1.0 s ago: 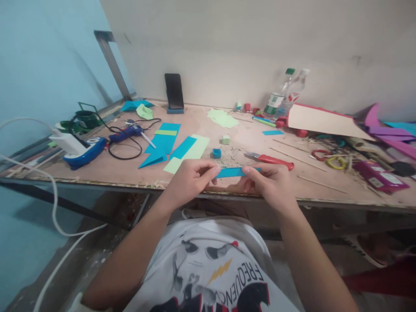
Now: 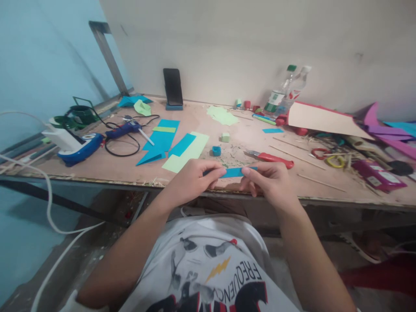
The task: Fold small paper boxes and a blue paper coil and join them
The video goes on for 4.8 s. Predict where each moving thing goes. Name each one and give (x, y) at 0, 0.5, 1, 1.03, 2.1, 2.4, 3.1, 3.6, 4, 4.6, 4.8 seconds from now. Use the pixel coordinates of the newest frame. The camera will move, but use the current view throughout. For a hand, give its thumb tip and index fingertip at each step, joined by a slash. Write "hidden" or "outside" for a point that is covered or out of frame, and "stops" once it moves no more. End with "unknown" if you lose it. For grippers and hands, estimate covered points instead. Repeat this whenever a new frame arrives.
folded blue paper strip: (232, 172) (232, 174) (232, 175) (232, 175) (237, 163) (232, 162) (230, 159) (232, 159) (237, 160) (243, 159) (241, 162)
left hand: (227, 170)/(216, 186) (227, 171)/(215, 188) (232, 179)/(222, 190) (231, 178)/(220, 190) (224, 166)/(219, 179) (223, 165)/(215, 179) (223, 163)/(213, 179) (226, 168)/(215, 184) (227, 167)/(212, 184) (226, 172)/(213, 187) (229, 174)/(214, 187)
right hand: (239, 169)/(241, 186) (239, 170)/(242, 188) (240, 172)/(242, 187) (240, 172)/(242, 187) (223, 172)/(227, 181) (231, 160)/(234, 176) (239, 155)/(239, 171) (234, 158)/(237, 173) (253, 150)/(254, 162) (229, 166)/(231, 182) (249, 154)/(250, 173)

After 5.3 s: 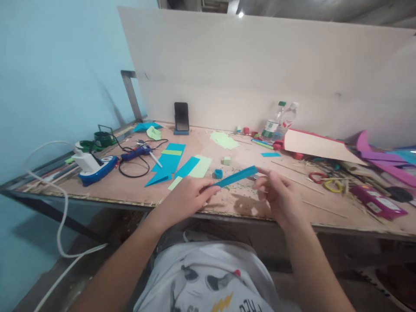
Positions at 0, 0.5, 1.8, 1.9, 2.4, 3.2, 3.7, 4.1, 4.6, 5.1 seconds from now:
folded blue paper strip: (232, 179) (230, 188) (229, 197) (229, 198) (229, 197) (234, 194) (224, 185) (223, 182) (224, 184) (225, 185)
left hand: (219, 188)/(209, 201) (219, 191)/(221, 183) (214, 195)/(220, 191) (214, 196)/(220, 192) (215, 197)/(217, 181) (219, 203)/(218, 199) (209, 190)/(207, 191) (207, 186)/(205, 187) (208, 189)/(206, 190) (209, 190)/(207, 190)
right hand: (269, 172)/(259, 171) (245, 186)/(241, 183) (240, 196)/(238, 194) (238, 197)/(241, 203) (238, 194)/(242, 204) (241, 190)/(242, 201) (255, 183)/(256, 178) (242, 197)/(241, 186) (239, 198)/(241, 193) (238, 198)/(238, 194)

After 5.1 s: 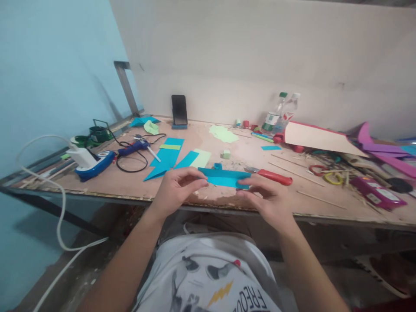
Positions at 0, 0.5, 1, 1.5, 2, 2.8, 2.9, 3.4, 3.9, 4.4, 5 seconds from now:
folded blue paper strip: (225, 178) (225, 177) (224, 175) (222, 176) (223, 178) (221, 177) (222, 177) (224, 175) (228, 174) (222, 167) (236, 171)
left hand: (208, 183)/(206, 183) (208, 181)/(206, 184) (212, 181)/(203, 166) (216, 181)/(212, 175) (217, 181)/(215, 178) (215, 179)/(212, 184) (216, 179)/(212, 184) (220, 181)/(218, 189) (224, 180)/(221, 191) (218, 176)/(214, 188) (222, 182)/(218, 196)
right hand: (238, 191)/(238, 186) (240, 185)/(238, 188) (241, 184)/(239, 188) (232, 192)/(246, 152) (224, 183)/(223, 187) (227, 179)/(226, 188) (227, 178)/(227, 187) (230, 181)/(233, 185) (233, 175)/(239, 190) (247, 172)/(242, 179) (249, 169)/(249, 185)

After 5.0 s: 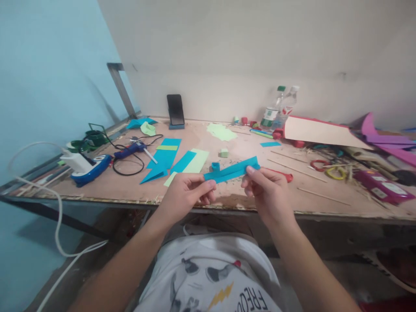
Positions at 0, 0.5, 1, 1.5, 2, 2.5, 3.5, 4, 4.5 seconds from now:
folded blue paper strip: (232, 171) (224, 171) (228, 178) (242, 172) (234, 183) (230, 174) (223, 172) stops
left hand: (218, 182)/(215, 197) (211, 180)/(205, 197) (218, 181)/(213, 184) (235, 178)/(230, 187) (227, 179)/(214, 192) (214, 177)/(212, 171) (203, 173)/(202, 177) (204, 174)/(202, 180) (206, 176)/(202, 170)
right hand: (245, 168)/(246, 184) (257, 160)/(255, 169) (231, 185)/(223, 180) (244, 165)/(243, 165) (247, 174)/(247, 182) (244, 168)/(242, 176) (235, 184)/(232, 173) (238, 178)/(237, 188) (236, 180)/(239, 174)

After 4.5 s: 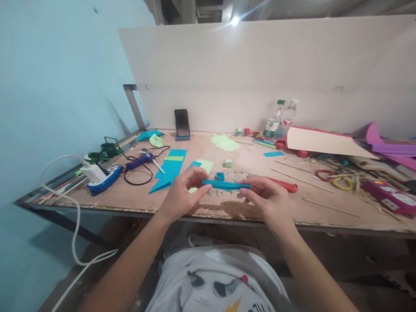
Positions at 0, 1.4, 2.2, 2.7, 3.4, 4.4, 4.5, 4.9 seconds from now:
folded blue paper strip: (226, 185) (227, 195) (228, 197) (227, 199) (224, 195) stops
left hand: (211, 186)/(207, 180) (220, 196)/(221, 198) (220, 196)/(213, 205) (219, 195)/(210, 209) (214, 191)/(204, 207) (223, 204)/(226, 187) (223, 202)/(227, 192) (219, 196)/(224, 198)
right hand: (240, 190)/(242, 185) (229, 199)/(227, 204) (227, 205)/(230, 212) (226, 203)/(230, 210) (227, 200)/(232, 205) (231, 198)/(232, 197) (230, 199)/(231, 198) (227, 198)/(227, 188)

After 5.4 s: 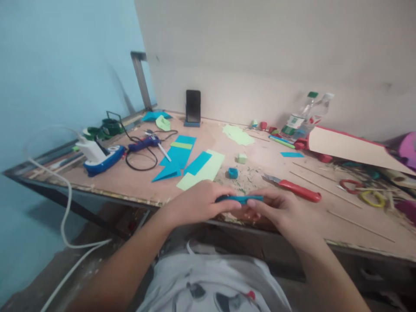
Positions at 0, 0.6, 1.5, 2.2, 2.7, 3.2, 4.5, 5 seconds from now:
folded blue paper strip: (240, 199) (241, 199) (241, 199) (234, 184) (237, 184) (239, 185) (236, 185) hidden
left hand: (238, 201)/(234, 207) (239, 203)/(227, 214) (235, 199)/(219, 210) (229, 186)/(224, 196) (232, 187)/(225, 194) stops
right hand: (243, 198)/(240, 202) (243, 201)/(252, 219) (250, 204)/(250, 213) (255, 201)/(243, 207) unknown

